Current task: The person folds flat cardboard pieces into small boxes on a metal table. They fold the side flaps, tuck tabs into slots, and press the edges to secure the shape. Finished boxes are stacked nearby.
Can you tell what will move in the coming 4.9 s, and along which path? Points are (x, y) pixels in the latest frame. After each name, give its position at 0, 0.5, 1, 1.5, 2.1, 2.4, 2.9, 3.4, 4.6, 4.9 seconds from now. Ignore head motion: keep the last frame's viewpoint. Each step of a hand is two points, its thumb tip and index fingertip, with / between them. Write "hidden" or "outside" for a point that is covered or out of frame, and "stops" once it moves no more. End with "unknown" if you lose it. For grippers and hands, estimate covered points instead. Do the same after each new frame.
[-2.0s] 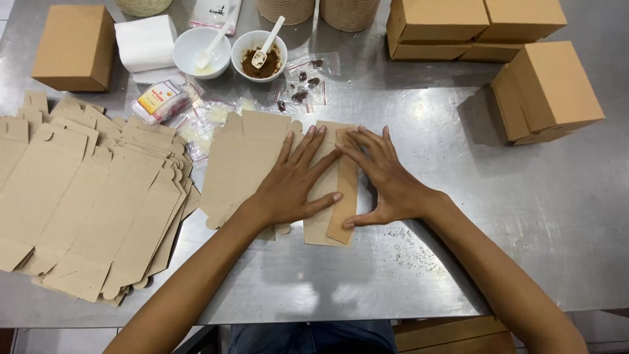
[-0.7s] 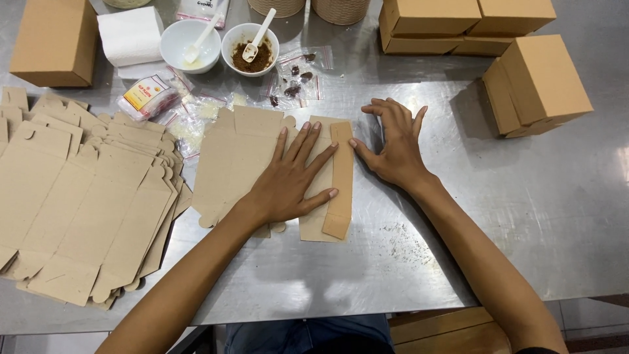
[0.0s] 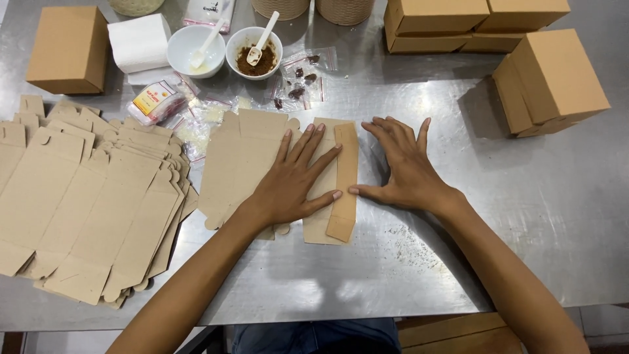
flat die-cut cardboard box blank: (281, 177) (279, 177) (281, 177) (280, 177) (280, 176) (281, 176) (280, 176) (281, 177) (306, 172) (314, 155)
left hand: (343, 194)/(341, 149) (342, 194)/(340, 149) (342, 193)/(337, 143) (341, 195)/(341, 143) (341, 198)/(340, 149) (341, 197)/(341, 151) (340, 198)/(338, 148) (342, 210)/(341, 148) (322, 174)/(315, 116) (275, 148)/(212, 64)
right hand: (353, 191)/(362, 126) (349, 222)/(366, 129) (354, 189)/(371, 121) (364, 152)/(379, 118) (355, 165)/(373, 118) (351, 210)/(363, 131) (354, 178)/(367, 128) (360, 149)/(374, 123) (386, 160)/(381, 117) (404, 135)/(402, 113)

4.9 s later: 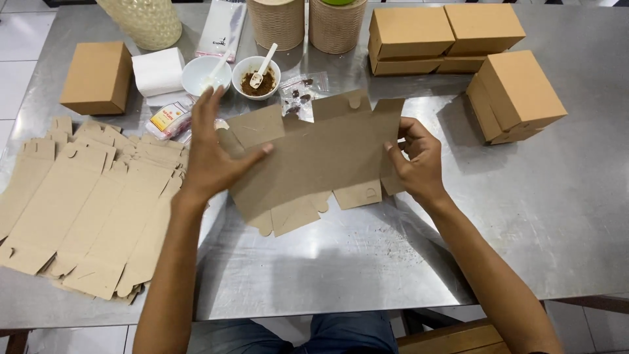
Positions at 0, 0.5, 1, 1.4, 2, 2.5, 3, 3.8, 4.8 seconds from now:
flat die-cut cardboard box blank: (308, 160) (296, 161) (273, 201) stops
left hand: (273, 154)/(221, 85) (206, 182)/(208, 167) (316, 200)/(317, 161) (330, 201)/(322, 153) (333, 232)/(330, 165) (333, 232)/(329, 164) (334, 228)/(329, 162) (326, 203)/(328, 164) (327, 203)/(329, 164)
right hand: (387, 142)/(384, 123) (365, 162)/(381, 160) (351, 200)/(345, 208) (338, 194)/(345, 135) (336, 211)/(343, 136) (336, 168)/(347, 127) (336, 180)/(348, 129) (337, 226)/(341, 140) (340, 164)/(350, 129)

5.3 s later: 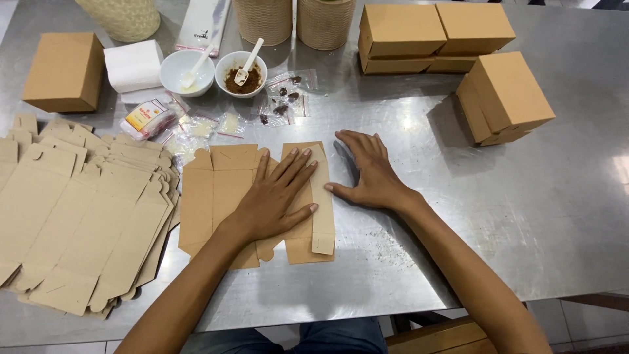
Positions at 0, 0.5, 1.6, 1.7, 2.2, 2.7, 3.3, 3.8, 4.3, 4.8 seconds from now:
flat die-cut cardboard box blank: (260, 205) (260, 205) (262, 204) (264, 205) (281, 203) (273, 151) (233, 206) (229, 210) (231, 209) (234, 207)
left hand: (317, 206)/(318, 165) (317, 206)/(318, 165) (318, 207)/(305, 147) (320, 210)/(304, 147) (274, 188)/(258, 133) (146, 135)/(200, 120) (161, 161)/(175, 140) (287, 198)/(297, 173) (313, 220)/(312, 213) (315, 222)/(319, 214)
right hand: (330, 188)/(335, 133) (325, 232)/(335, 143) (329, 158)/(337, 125) (329, 170)/(326, 138) (350, 190)/(351, 186) (352, 163)/(358, 153) (333, 196)/(333, 188) (327, 212)/(328, 207) (334, 208)/(335, 199) (328, 199)/(328, 195)

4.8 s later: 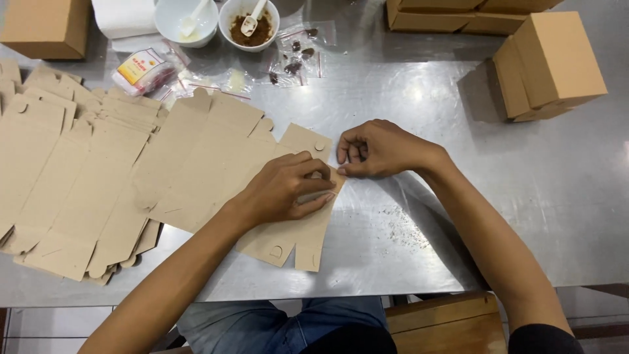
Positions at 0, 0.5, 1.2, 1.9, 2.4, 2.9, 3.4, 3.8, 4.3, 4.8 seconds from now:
left hand: (328, 197)/(333, 190) (327, 197)/(330, 191) (326, 198)/(325, 192) (329, 196)/(324, 193) (329, 196)/(321, 194) (325, 196)/(324, 190) stops
right hand: (344, 174)/(344, 169) (333, 164)/(342, 160) (347, 177)/(342, 161) (343, 172)/(344, 161) (332, 166)/(345, 158) (344, 173)/(346, 160) (341, 171)/(344, 160) (330, 165)/(344, 158) (346, 176)/(345, 162) (341, 173)/(344, 161)

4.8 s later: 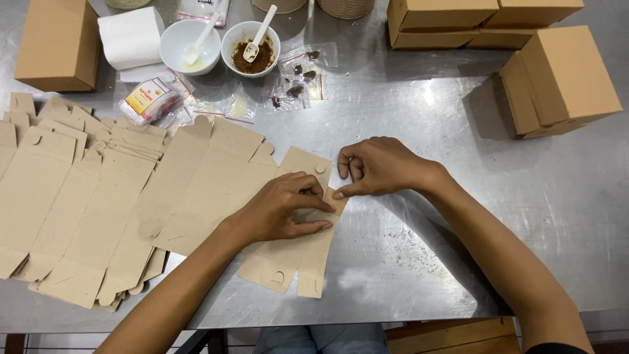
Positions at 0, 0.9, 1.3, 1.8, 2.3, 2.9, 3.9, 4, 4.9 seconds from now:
flat die-cut cardboard box blank: (244, 202) (242, 201) (242, 201) (243, 201) (242, 202) (246, 200) (256, 191) stops
left hand: (326, 224)/(329, 213) (325, 225)/(328, 214) (326, 221)/(328, 214) (327, 219)/(329, 214) (325, 257)/(332, 215) (322, 288)/(340, 202) (348, 185)/(324, 128) (347, 182)/(320, 129) (341, 182)/(323, 134)
right hand: (344, 195)/(346, 183) (349, 201)/(349, 186) (348, 202)/(346, 186) (341, 195)/(347, 184) (331, 187)/(346, 182) (365, 165)/(365, 167) (360, 190)/(343, 152) (360, 189)/(340, 149) (347, 190)/(347, 139)

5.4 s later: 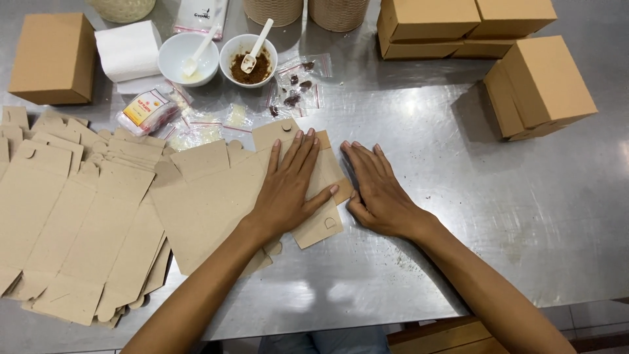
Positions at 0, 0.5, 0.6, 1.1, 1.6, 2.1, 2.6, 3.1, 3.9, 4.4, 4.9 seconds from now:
left hand: (340, 188)/(320, 142) (339, 187)/(319, 142) (340, 187)/(320, 142) (340, 188)/(319, 142) (340, 187)/(319, 141) (339, 186)/(317, 137) (338, 188)/(319, 140) (338, 182)/(320, 151) (322, 175)/(309, 132) (319, 167)/(303, 130) (309, 160)/(299, 131)
right hand: (357, 196)/(343, 147) (342, 198)/(343, 147) (338, 203)/(344, 148) (345, 197)/(344, 146) (357, 197)/(344, 146) (339, 202)/(343, 148) (352, 196)/(342, 150) (352, 198)/(354, 188) (350, 197)/(353, 198) (348, 205)/(335, 185) (331, 215)/(320, 211)

